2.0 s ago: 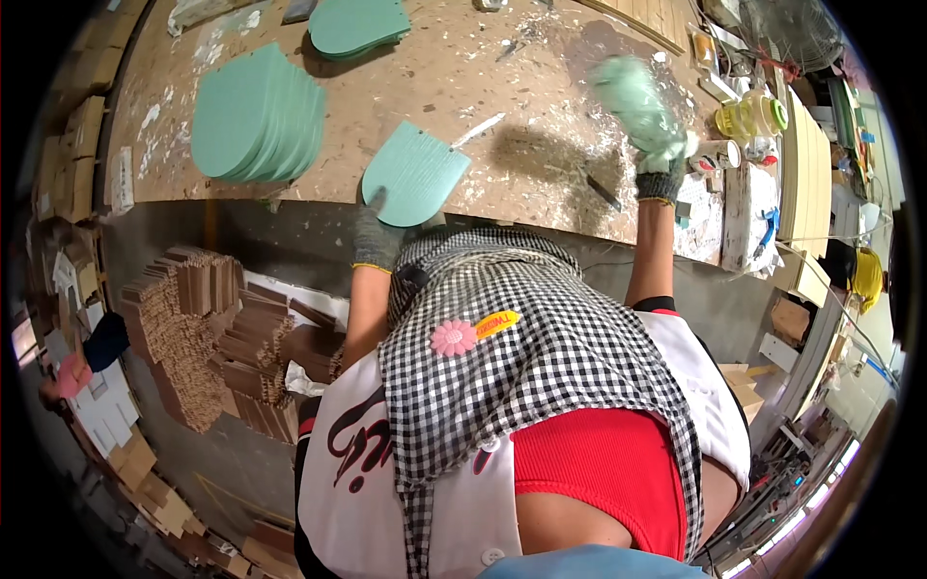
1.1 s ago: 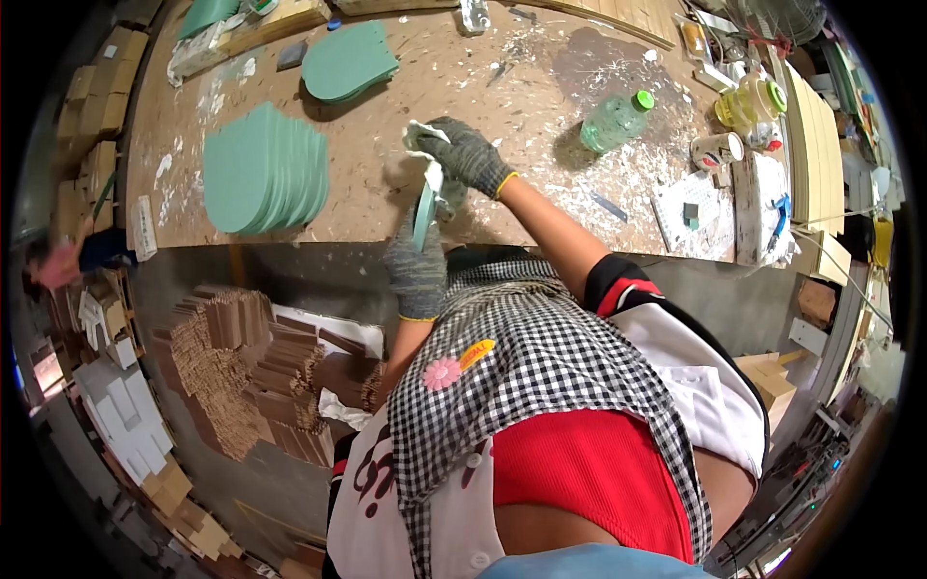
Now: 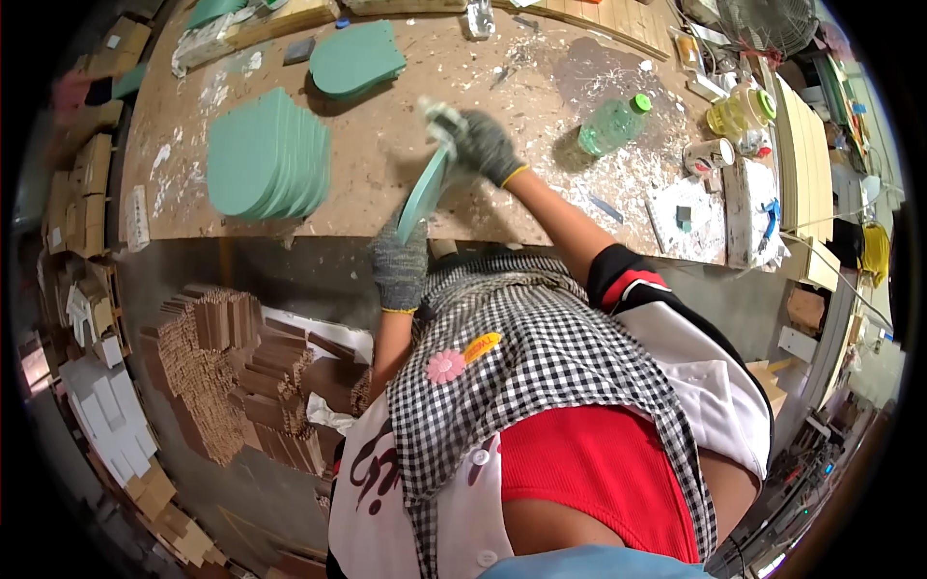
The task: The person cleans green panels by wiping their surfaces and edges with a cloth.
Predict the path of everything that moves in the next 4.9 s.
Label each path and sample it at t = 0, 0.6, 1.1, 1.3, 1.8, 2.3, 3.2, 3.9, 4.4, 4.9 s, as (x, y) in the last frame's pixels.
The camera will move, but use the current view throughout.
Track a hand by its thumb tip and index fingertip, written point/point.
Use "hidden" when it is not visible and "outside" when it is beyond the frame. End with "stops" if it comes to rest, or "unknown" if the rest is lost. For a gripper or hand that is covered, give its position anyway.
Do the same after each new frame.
green rounded panel: (423, 193) (422, 205) (403, 206) (409, 205) (406, 225) (406, 208) (419, 167) (416, 187) (415, 194) (427, 180)
stained white cloth: (443, 124) (546, 135) (398, 155) (471, 108) (378, 193) (413, 171) (469, 141) (511, 177) (410, 177) (466, 139)
left hand: (422, 224)/(407, 214) (419, 235)/(406, 223) (408, 231)/(400, 221) (405, 226)/(391, 208) (383, 230)/(397, 217) (369, 227)/(391, 210) (380, 203)/(385, 190) (393, 223)/(396, 210) (416, 208)/(411, 199) (414, 203)/(405, 194)
right hand: (441, 129)/(444, 124) (574, 99)/(553, 97) (412, 164)/(403, 145) (477, 81)/(475, 80) (388, 209)/(371, 182) (420, 209)/(399, 183) (442, 187)/(429, 158) (517, 116)/(504, 121) (433, 189)/(422, 165) (481, 150)/(475, 125)

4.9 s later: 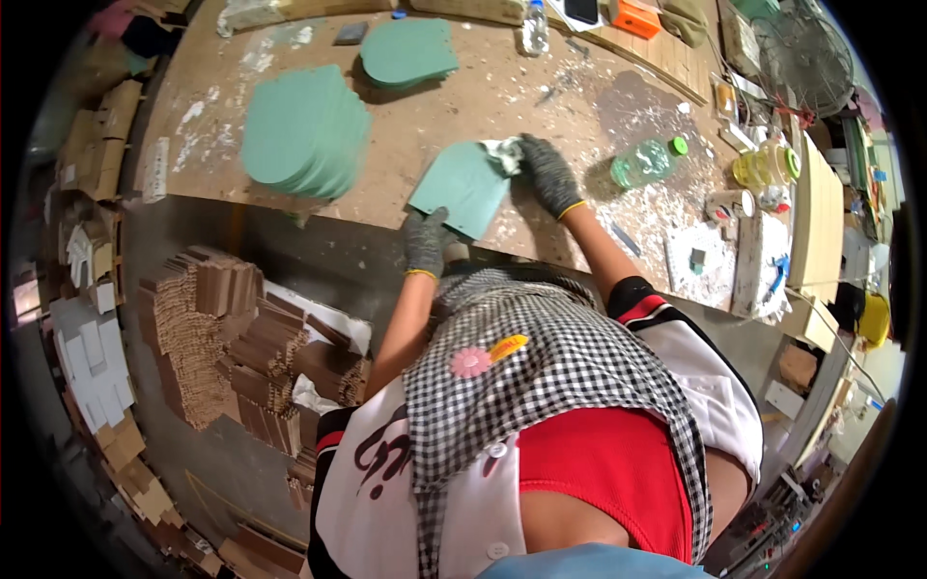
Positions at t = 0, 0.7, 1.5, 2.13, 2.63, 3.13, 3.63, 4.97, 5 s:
green rounded panel: (461, 188) (442, 159) (286, 127) stops
green rounded panel: (407, 49) (407, 49) (407, 49) (407, 49) (408, 60) (441, 112) (486, 198) (483, 186) (490, 185)
stained white cloth: (504, 155) (538, 183) (347, 104) (411, 178) (553, 197) (572, 176) (591, 173) (418, 214) (423, 211)
left hand: (445, 209)/(436, 198) (383, 168)/(380, 153) (230, 167)/(230, 154) (285, 141)/(274, 125) (399, 76)/(397, 80) (441, 146)/(444, 140) (469, 231)/(487, 230) (460, 225)/(450, 194) (464, 223)/(455, 193)
right hand: (516, 167)/(514, 143) (543, 133)/(522, 143) (333, 111)/(357, 86) (396, 178)/(409, 151) (562, 176)/(552, 170) (591, 160)/(572, 156) (614, 168)/(617, 162) (429, 222)/(417, 212) (436, 209)/(426, 198)

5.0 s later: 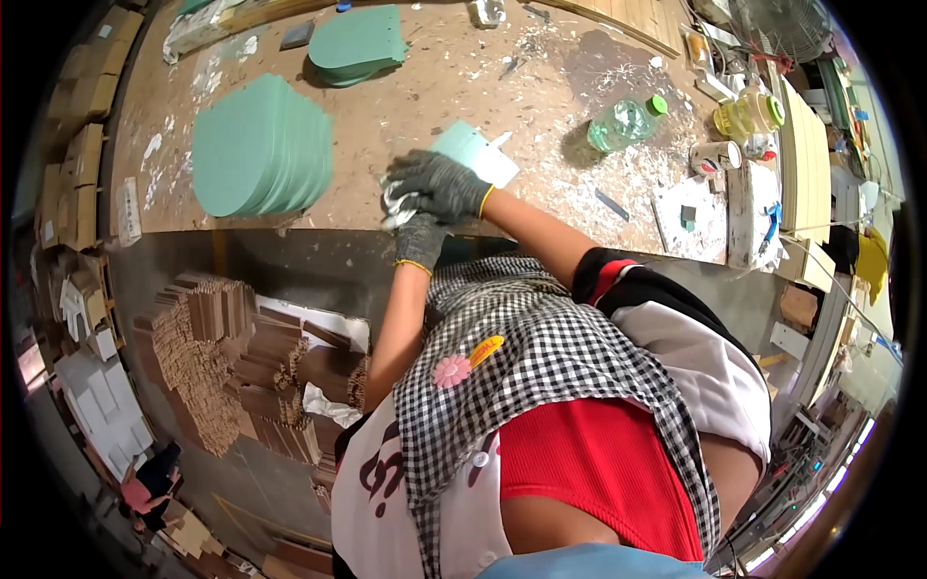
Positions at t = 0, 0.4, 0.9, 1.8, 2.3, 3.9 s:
green rounded panel: (463, 164) (457, 181) (469, 172) (507, 187) (470, 145) (424, 169)
stained white cloth: (395, 203) (470, 148) (452, 217) (525, 119) (587, 70) (616, 77)
left hand: (441, 206)/(428, 176) (437, 183)/(440, 178) (429, 178)/(439, 179) (485, 215)/(465, 191) (470, 170)/(454, 157) (400, 179)/(390, 166)
right hand: (410, 198)/(398, 189) (479, 164)/(478, 148) (480, 242)/(459, 229) (525, 121)/(529, 117) (612, 71)/(588, 60) (616, 95)/(623, 68)

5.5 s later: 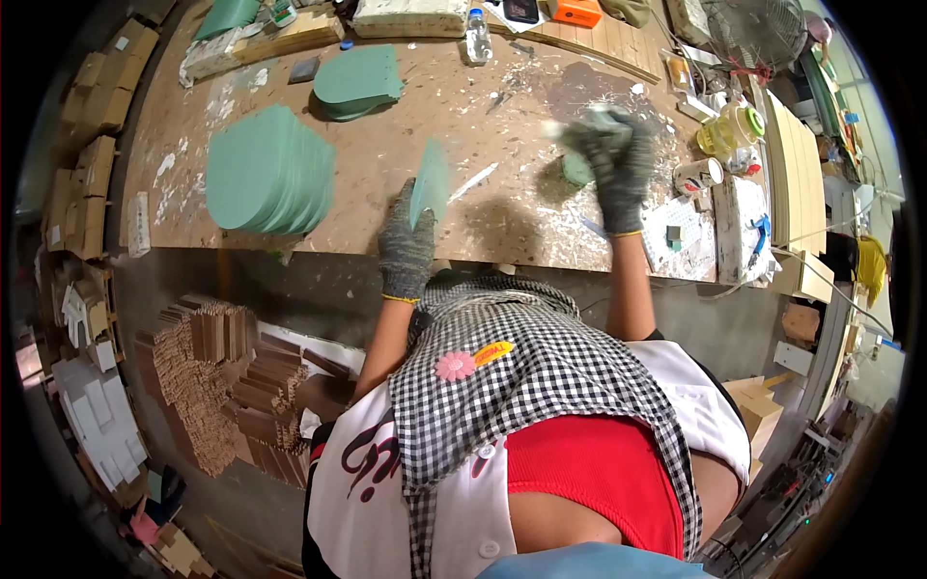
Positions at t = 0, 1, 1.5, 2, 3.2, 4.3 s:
green rounded panel: (429, 184) (435, 166) (437, 159) (426, 169) (440, 208) (473, 168)
stained white cloth: (587, 135) (419, 205) (407, 202) (409, 201) (447, 175) (456, 199)
left hand: (428, 211)/(412, 190) (440, 219)/(430, 205) (433, 207)/(426, 186) (415, 209)/(419, 197) (442, 221)/(432, 218) (442, 206)/(446, 200)
right hand: (590, 133)/(603, 113) (418, 197)/(414, 186) (418, 198)/(409, 179) (420, 197)/(404, 179) (446, 175)/(443, 164) (458, 205)/(449, 180)

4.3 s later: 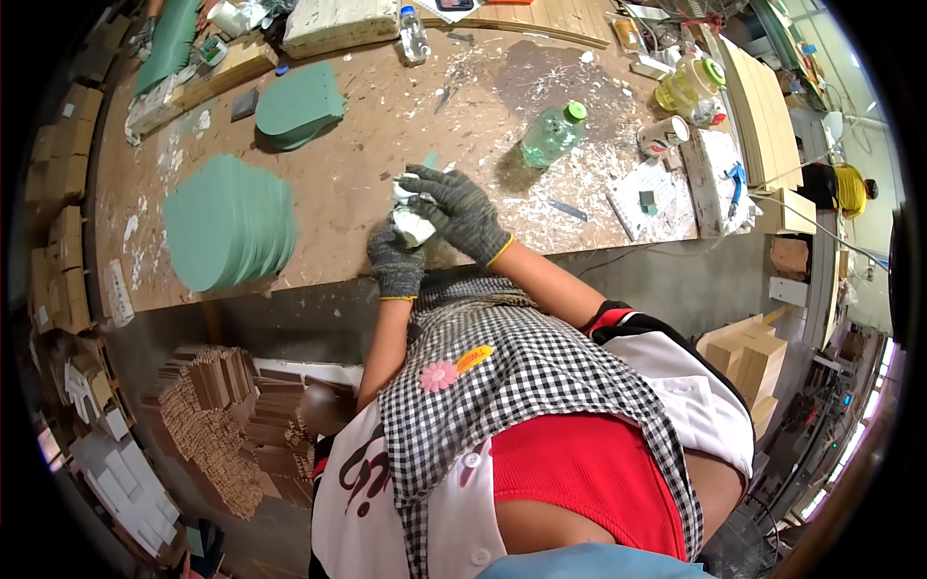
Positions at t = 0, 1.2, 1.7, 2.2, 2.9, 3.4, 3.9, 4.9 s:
green rounded panel: (424, 174) (410, 202) (408, 203) (397, 206) (404, 193) (394, 208) (404, 217) (391, 223)
stained white cloth: (411, 214) (549, 98) (610, 172) (565, 130) (378, 227) (381, 218) (408, 169) (450, 172)
green plastic bottle with green cap: (552, 135) (543, 130) (629, 120) (541, 152) stops
left hand: (401, 220)/(404, 212) (410, 225)/(397, 206) (404, 231)/(391, 212) (401, 229)/(386, 208) (387, 230)/(388, 223) (396, 238)/(386, 228) (403, 237)/(391, 220) (390, 246)/(380, 228)
right hand: (415, 220)/(401, 197) (545, 103)/(570, 84) (626, 147)/(617, 144) (551, 133)/(570, 113) (408, 256)/(372, 224) (406, 234)/(378, 200) (418, 197)/(406, 163) (509, 210)/(506, 187)

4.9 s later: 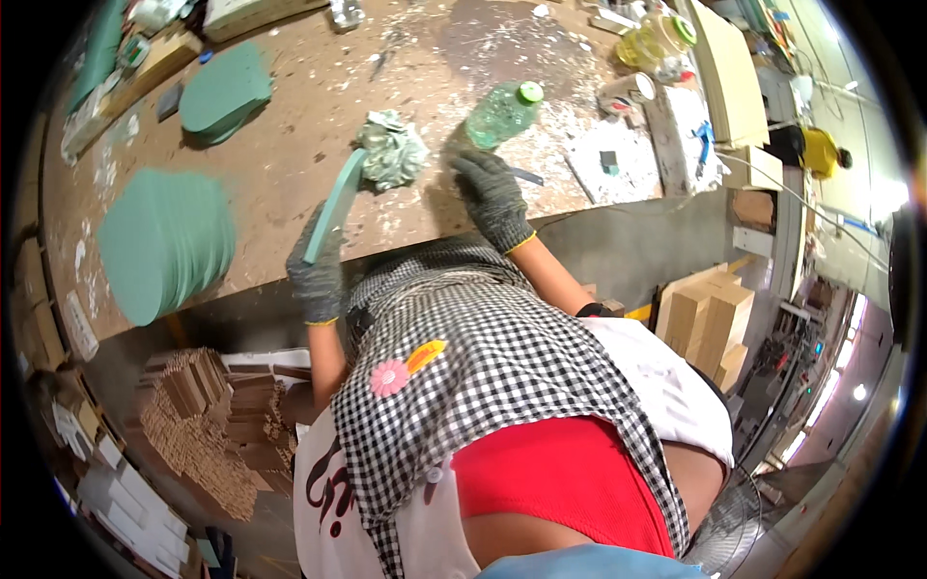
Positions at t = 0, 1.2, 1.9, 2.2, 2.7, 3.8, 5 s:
green rounded panel: (335, 206) (354, 179) stops
thin metal blade: (524, 175) (396, 184) (370, 187) (367, 188) (365, 185) stops
left hand: (335, 230)/(324, 211) (349, 203)/(330, 199) stops
right hand: (462, 180)/(457, 156) (424, 192)/(416, 169) (376, 201)/(371, 177) stops

